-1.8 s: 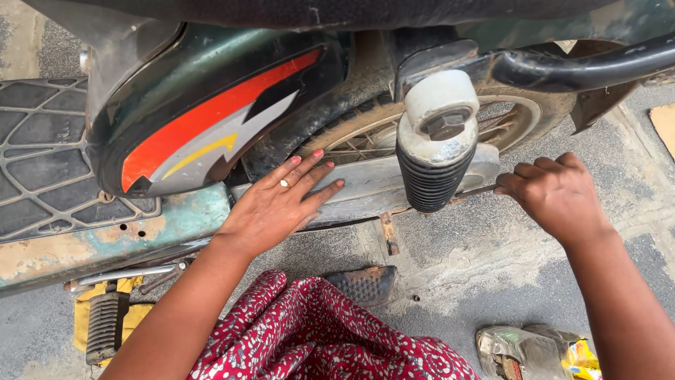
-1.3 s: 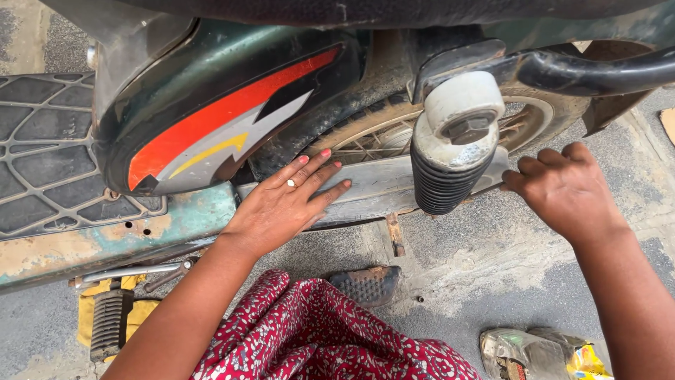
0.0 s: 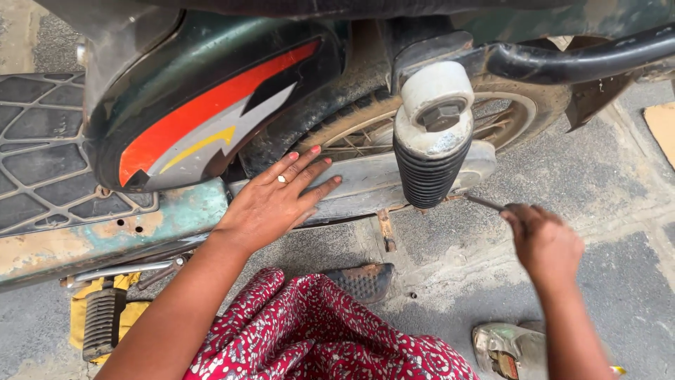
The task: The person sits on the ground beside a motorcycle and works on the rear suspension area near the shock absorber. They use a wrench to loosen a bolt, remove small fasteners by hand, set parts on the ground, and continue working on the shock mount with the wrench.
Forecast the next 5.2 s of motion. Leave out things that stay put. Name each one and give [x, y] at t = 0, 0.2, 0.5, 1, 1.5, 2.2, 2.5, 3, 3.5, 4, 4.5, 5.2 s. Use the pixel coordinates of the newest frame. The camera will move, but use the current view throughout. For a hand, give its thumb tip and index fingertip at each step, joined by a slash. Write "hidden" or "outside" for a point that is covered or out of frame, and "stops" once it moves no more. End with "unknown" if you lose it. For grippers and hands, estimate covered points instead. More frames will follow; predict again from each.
flat metal wrench: [487, 204] [483, 193] [481, 184] [471, 183] [478, 183] [477, 201] [457, 209] [482, 194] [483, 182] [480, 180] [470, 202] [480, 211]
right hand: [503, 214]/[510, 210] [507, 198]/[519, 197] [511, 185]/[513, 182] [513, 174]/[506, 177] [509, 178]/[505, 178] [484, 212]/[480, 210] [460, 222]/[451, 223] [497, 199]/[502, 196] [509, 183]/[510, 178] [520, 173]/[502, 174] [473, 210]/[470, 211] [494, 222]/[492, 221]

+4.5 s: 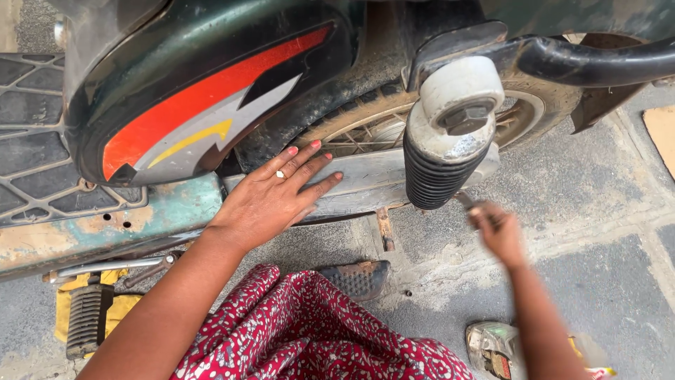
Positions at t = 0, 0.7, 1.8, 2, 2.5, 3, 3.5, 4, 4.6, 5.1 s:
flat metal wrench: [467, 203] [480, 214] [482, 184] [483, 183] [485, 192] [437, 243] [440, 280] stops
small metal bolt: [455, 193] [455, 193] [455, 193] [455, 193] [455, 193] [455, 193] [455, 193] [462, 195] stops
left hand: [310, 202]/[339, 170] [311, 207]/[337, 171] [309, 206]/[338, 173] [309, 205]/[339, 172] [313, 208]/[341, 172] [318, 211]/[342, 176] [321, 214]/[346, 179] [321, 211]/[347, 176] stops
right hand: [470, 210]/[466, 210] [491, 223]/[488, 222] [513, 178]/[520, 182] [520, 183]/[535, 185] [503, 193]/[504, 190] [436, 251]/[432, 255] [453, 240]/[446, 240] [458, 197]/[468, 203] [469, 199]/[455, 205] [462, 196]/[469, 203]

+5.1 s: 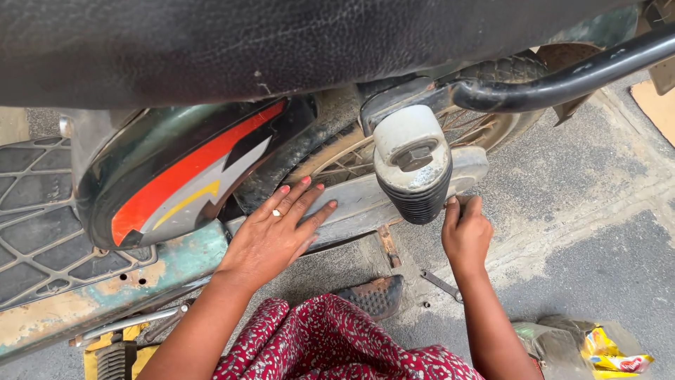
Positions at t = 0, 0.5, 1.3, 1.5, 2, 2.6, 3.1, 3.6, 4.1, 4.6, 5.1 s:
small metal bolt: [458, 197] [460, 199] [459, 201] hidden hidden hidden [433, 211] [443, 205] hidden hidden hidden
right hand: [452, 200]/[460, 205] [463, 201]/[453, 210] [455, 203]/[461, 205] [453, 202]/[460, 209] [456, 202]/[462, 208] [451, 203]/[456, 208] [448, 204]/[439, 214] [448, 203]/[444, 214] [484, 238]/[474, 239] outside outside

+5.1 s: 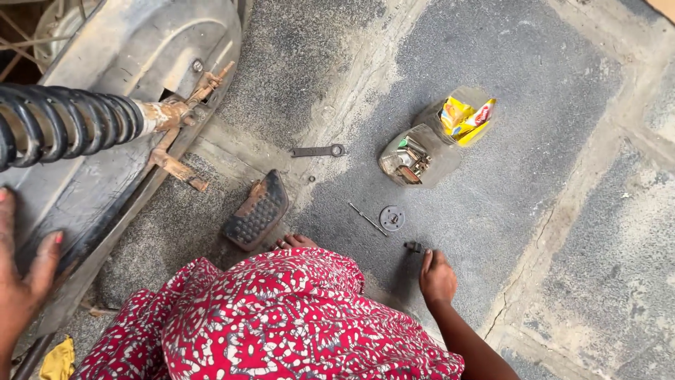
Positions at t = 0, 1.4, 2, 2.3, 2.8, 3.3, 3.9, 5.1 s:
right hand: [427, 251]/[430, 258] [284, 153]/[289, 148] [247, 115]/[246, 110] stops

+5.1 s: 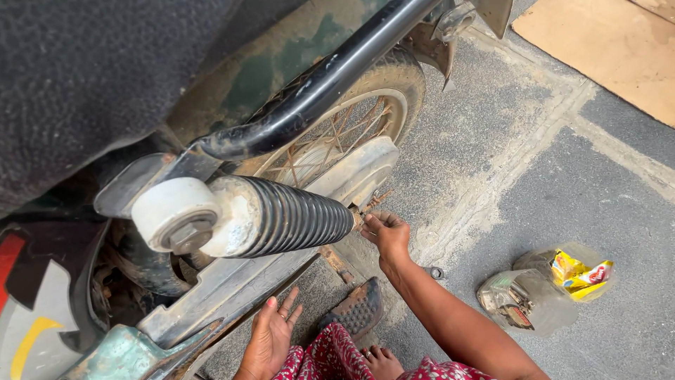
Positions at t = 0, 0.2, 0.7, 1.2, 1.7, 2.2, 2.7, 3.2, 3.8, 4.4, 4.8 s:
left hand: [272, 295]/[282, 297] [272, 295]/[277, 306] [275, 298]/[279, 301] [276, 296]/[285, 284] [277, 295]/[285, 287] [279, 294]/[287, 281] [278, 293]/[288, 284] [278, 294]/[290, 284] [281, 301]/[280, 284] stops

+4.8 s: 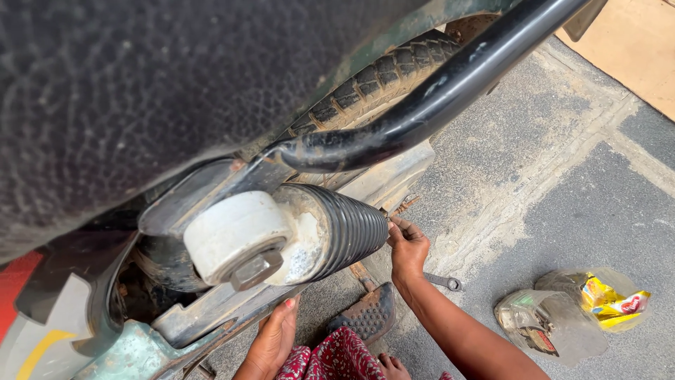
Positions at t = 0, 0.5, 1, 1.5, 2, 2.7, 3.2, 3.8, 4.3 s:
left hand: [288, 301]/[289, 282] [286, 297]/[288, 280] [287, 301]/[286, 280] [289, 301]/[287, 279] [289, 299]/[291, 284] [290, 303]/[288, 286] [297, 311]/[289, 287] [291, 310]/[288, 284] [294, 311]/[295, 297]

